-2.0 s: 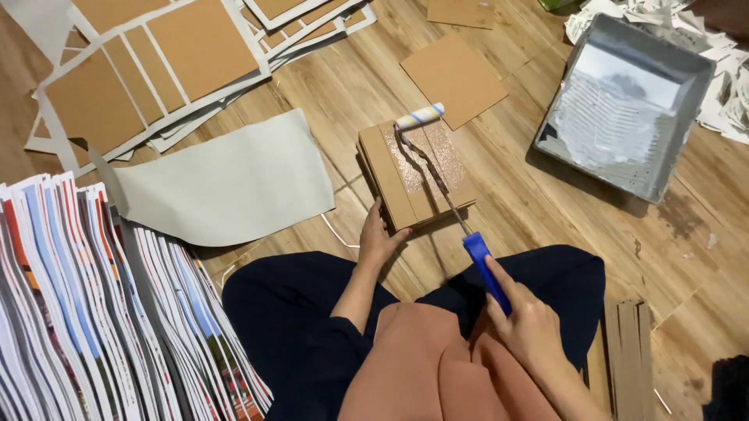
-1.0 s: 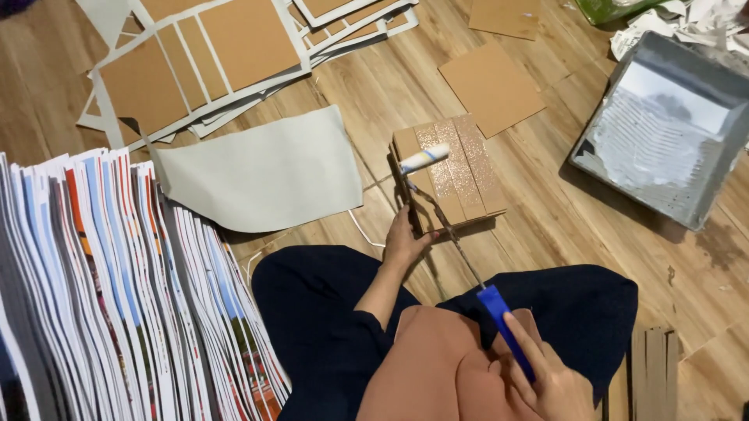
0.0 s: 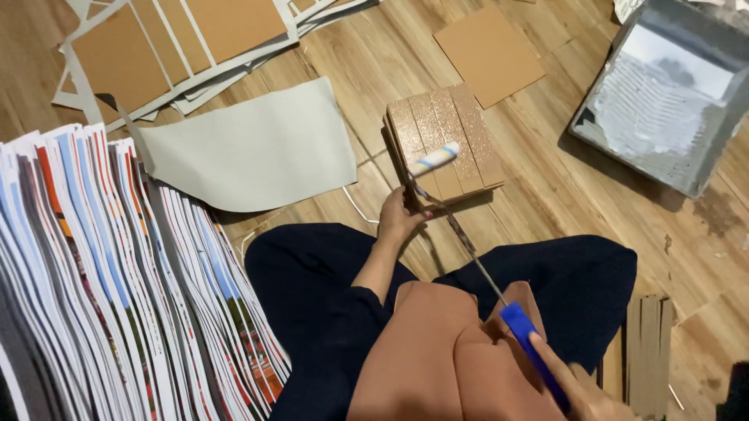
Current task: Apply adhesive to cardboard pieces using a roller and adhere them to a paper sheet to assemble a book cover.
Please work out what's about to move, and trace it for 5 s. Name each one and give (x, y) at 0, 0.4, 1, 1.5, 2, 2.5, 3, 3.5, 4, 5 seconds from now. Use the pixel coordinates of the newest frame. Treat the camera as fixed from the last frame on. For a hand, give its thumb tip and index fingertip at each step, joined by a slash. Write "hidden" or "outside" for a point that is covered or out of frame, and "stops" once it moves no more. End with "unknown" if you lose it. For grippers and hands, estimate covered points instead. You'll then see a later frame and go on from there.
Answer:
paint roller with blue handle: (474, 257) (469, 244) (497, 294) (498, 264) (509, 288) (518, 255) (520, 268) (687, 192) (661, 171) (661, 171)
panel of cardboard strips: (442, 144) (442, 144) (442, 144) (442, 144) (442, 144) (442, 144) (442, 144) (442, 144) (442, 144) (421, 144)
left hand: (431, 213)/(415, 191) (420, 216)/(414, 200) (418, 216)/(408, 194) (427, 214)/(408, 189) (428, 213)/(409, 190) (429, 214)/(410, 192) (427, 215)/(411, 195) (428, 216)/(406, 186) (414, 192)/(399, 174) (379, 182)/(377, 176)
right hand: (553, 393)/(538, 335) (538, 381)/(533, 315) outside/(578, 381) (568, 409)/(571, 357) outside/(581, 382) (582, 400)/(588, 346) (587, 416)/(595, 364) (693, 312)/(726, 280) (542, 176)/(539, 160) (485, 174)/(472, 170)

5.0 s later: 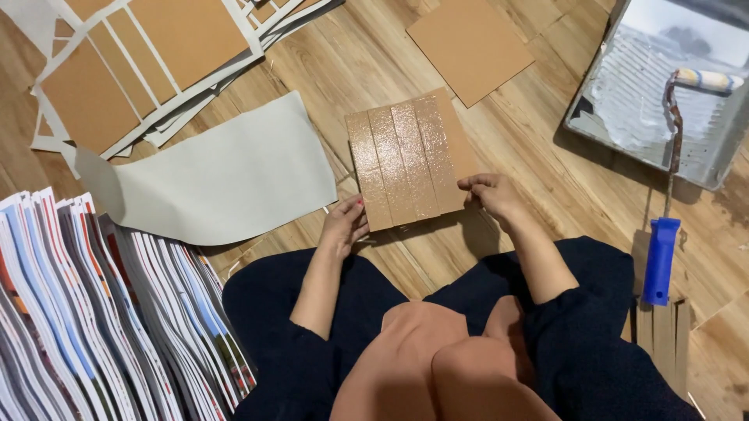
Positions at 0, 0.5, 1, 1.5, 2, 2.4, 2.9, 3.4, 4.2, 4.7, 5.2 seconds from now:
panel of cardboard strips: (404, 161) (410, 164) (404, 171) (406, 169) (411, 166) (410, 165) (411, 163) (413, 160) (415, 158) (417, 155) (379, 131)
left hand: (363, 204)/(363, 196) (371, 209)/(370, 200) (360, 211)/(362, 204) (363, 209)/(364, 205) (365, 206)/(369, 200) (362, 199)/(365, 194) (365, 198)/(368, 191) (364, 197)/(369, 189) (363, 197)/(367, 191) (363, 196)/(366, 187) (335, 178)/(336, 169)
right hand: (474, 189)/(460, 184) (476, 211)/(474, 199) (470, 212)/(470, 207) (473, 212)/(470, 208) (477, 210)/(472, 206) (473, 210)/(468, 206) (476, 208)/(473, 203) (477, 205)/(483, 206) (476, 203)/(481, 202) (478, 202)/(489, 200) (500, 117)/(504, 115)

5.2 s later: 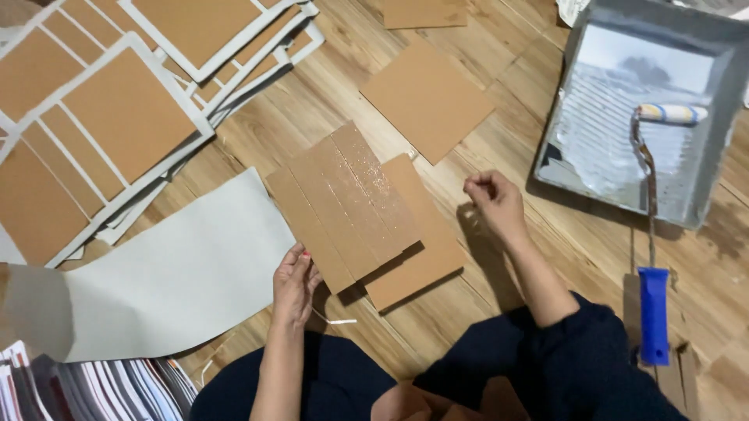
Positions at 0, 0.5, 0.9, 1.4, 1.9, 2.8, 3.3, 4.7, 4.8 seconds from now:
paint roller with blue handle: (652, 215) (652, 215) (652, 215) (652, 215) (652, 215) (640, 140) (634, 276) (437, 282) (465, 329)
panel of cardboard strips: (344, 207) (311, 102) (343, 92) (349, 96) stops
plain cardboard square: (427, 99) (431, 93) (510, 81) (395, 229) (398, 237) stops
left hand: (305, 258)/(306, 246) (272, 142)/(273, 135) (311, 122)/(311, 114) (314, 191)/(302, 178) (391, 309)/(353, 267) (385, 299)/(349, 264) (391, 300)/(356, 267) (388, 305)/(359, 279) (390, 303)/(366, 283)
right hand: (466, 184)/(471, 180) (454, 129)/(490, 86) (570, 124)/(583, 115) (452, 246)/(464, 235) (574, 244)/(612, 238) (643, 221)/(662, 188) outside/(705, 392) (498, 417)/(488, 368) outside

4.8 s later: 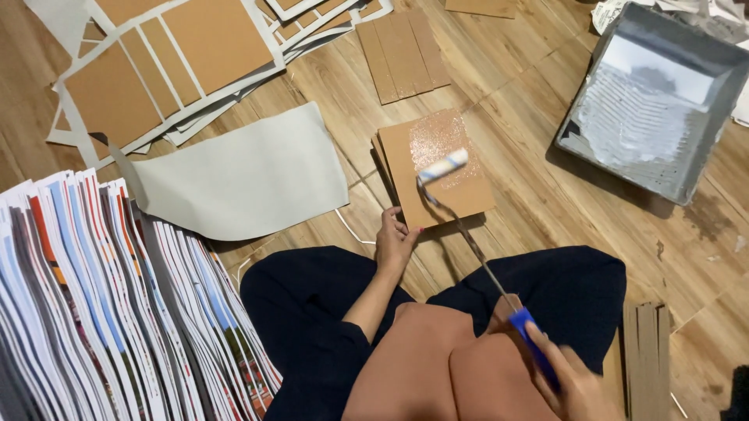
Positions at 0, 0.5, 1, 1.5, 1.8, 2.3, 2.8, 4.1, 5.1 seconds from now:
paint roller with blue handle: (481, 258) (462, 249) (471, 267) (471, 286) (466, 290) (493, 263) (492, 267) (501, 325) (625, 131)
left hand: (419, 227)/(399, 209) (418, 229)/(404, 220) (417, 235)/(406, 227) (366, 230)/(361, 214) (362, 229)/(359, 214) (404, 229)/(404, 228) (408, 231)/(406, 228) (389, 227)/(396, 223) (403, 221)/(402, 214)
right hand: (537, 370)/(533, 325) (521, 353)/(516, 308) (536, 374)/(528, 322) (553, 407)/(539, 348) outside/(534, 354) (544, 379)/(546, 332) (540, 391)/(545, 343) outside/(581, 412) (619, 236)/(651, 210)

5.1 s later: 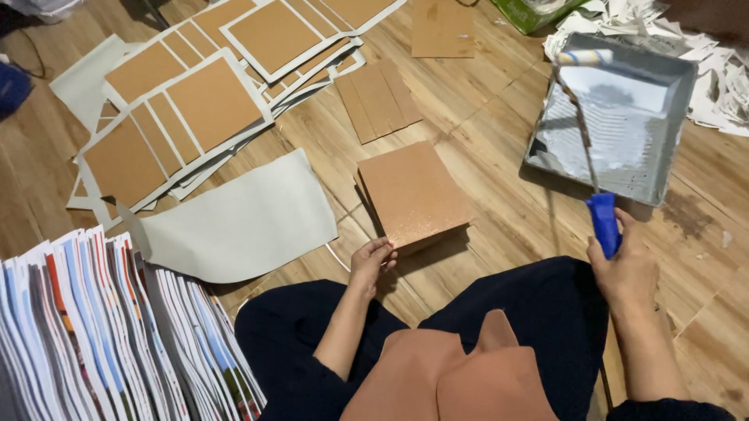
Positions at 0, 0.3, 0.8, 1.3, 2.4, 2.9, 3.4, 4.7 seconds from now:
paint roller with blue handle: (586, 143) (611, 172) (609, 176) (609, 176) (610, 174) (607, 112) (628, 156) (458, 233)
plain cardboard square: (415, 194) (425, 174) (479, 118) stops
stained cardboard square: (442, 28) (442, 28) (442, 28) (446, 24) (393, 159) (407, 204) (412, 200) (415, 197)
left hand: (391, 246)/(390, 240) (399, 222)/(396, 217) (431, 126)/(439, 125) (448, 43)/(404, 45) (360, 202)/(362, 203) (388, 261)/(380, 257) (404, 258)/(397, 255) (400, 255)/(397, 251)
right hand: (591, 239)/(616, 212) (616, 239)/(637, 221) (554, 144)/(570, 127) (512, 135)/(512, 131) (608, 243)/(629, 221) (617, 163)/(628, 141) (641, 224)/(657, 197) (520, 329)/(516, 289)

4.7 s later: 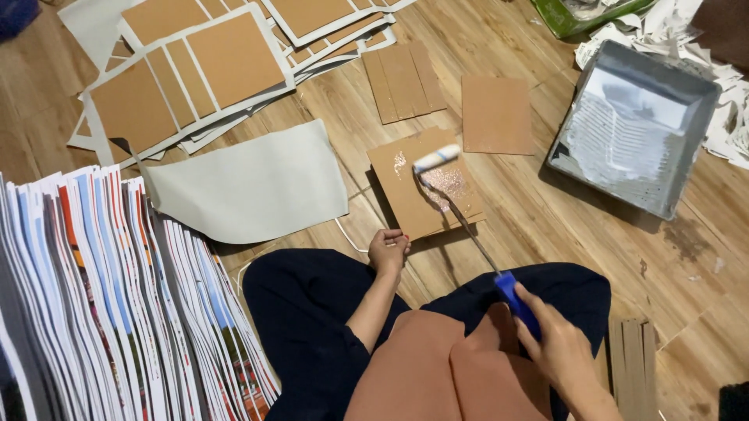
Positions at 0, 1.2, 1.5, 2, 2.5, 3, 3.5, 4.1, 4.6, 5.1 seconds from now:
paint roller with blue handle: (466, 225) (517, 305) (446, 225) (452, 253) (428, 228) (468, 293) (461, 289) (477, 317) (483, 313) (479, 251)
left hand: (403, 239)/(402, 235) (406, 239)/(402, 235) (405, 238)/(402, 236) (405, 238)/(403, 236) (405, 238)/(403, 235) (404, 241)/(402, 235) (370, 243)/(368, 232) (365, 238)/(364, 230) (400, 234)/(399, 229) (403, 238)/(400, 233)
right hand: (518, 323)/(519, 284) outside/(588, 396) (492, 310)/(492, 273) (510, 353)/(508, 306) (480, 319)/(476, 275) (533, 412)/(531, 356) (526, 412)/(530, 347) outside/(551, 402) outside/(542, 385) (528, 355)/(531, 312)

